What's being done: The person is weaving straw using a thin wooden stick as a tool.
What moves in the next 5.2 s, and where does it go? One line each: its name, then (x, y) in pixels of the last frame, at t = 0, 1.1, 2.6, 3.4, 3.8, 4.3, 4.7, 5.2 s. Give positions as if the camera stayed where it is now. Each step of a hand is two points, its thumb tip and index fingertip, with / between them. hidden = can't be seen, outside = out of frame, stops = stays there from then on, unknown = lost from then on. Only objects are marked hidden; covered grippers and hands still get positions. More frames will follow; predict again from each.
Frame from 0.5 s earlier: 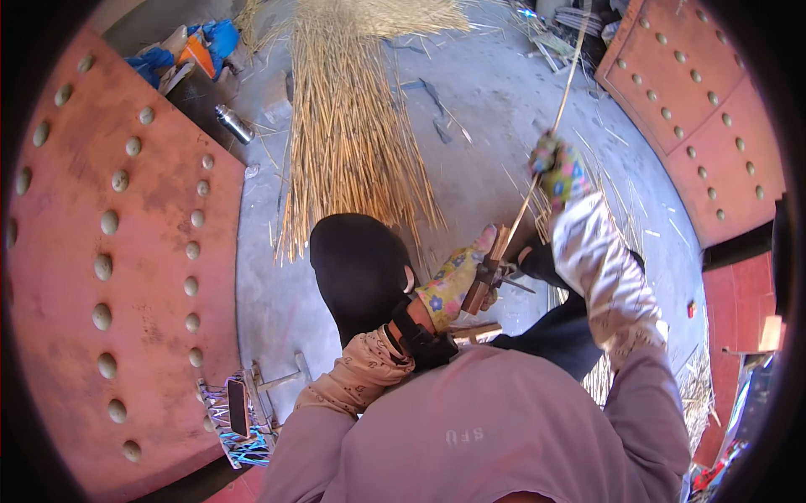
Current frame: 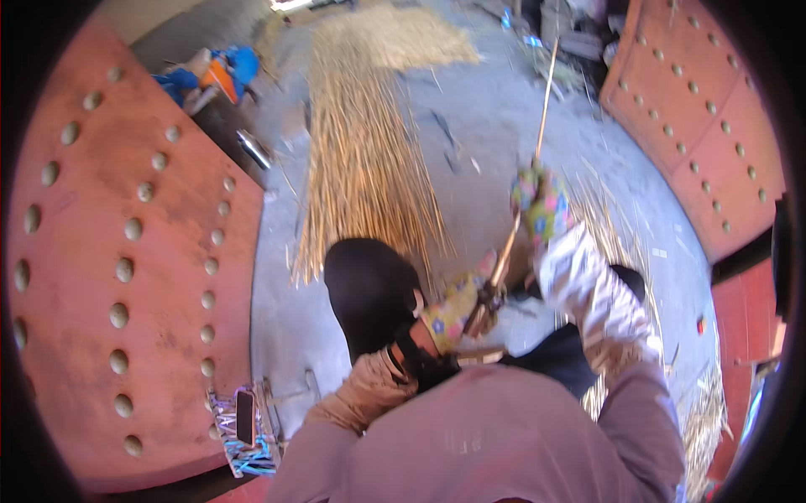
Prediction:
wooden reed-splitting tool with metal clamp: (487, 297) (455, 178) (378, 175) (378, 208) (377, 199) (406, 210) (470, 260) (487, 294)
long thin reed stalk: (535, 163) (422, 146) (498, 261) hidden hidden hidden hidden hidden
long thin reed stalk: hidden hidden hidden hidden (435, 200) (458, 196) (486, 169) (547, 152)
left hand: (486, 259)/(494, 299) (423, 159)/(448, 172) (350, 165)/(378, 168) (355, 205)/(376, 200) (352, 188)/(381, 195) (392, 189)/(411, 207) (470, 225)/(478, 250) (489, 257)/(496, 296)
right hand: (533, 169)/(524, 175) (516, 277)/(510, 286) (621, 332)/(608, 344) (502, 229)/(498, 225) (459, 260)/(460, 266) (459, 243)/(453, 238) (493, 194)/(480, 194) (552, 128)/(548, 137)

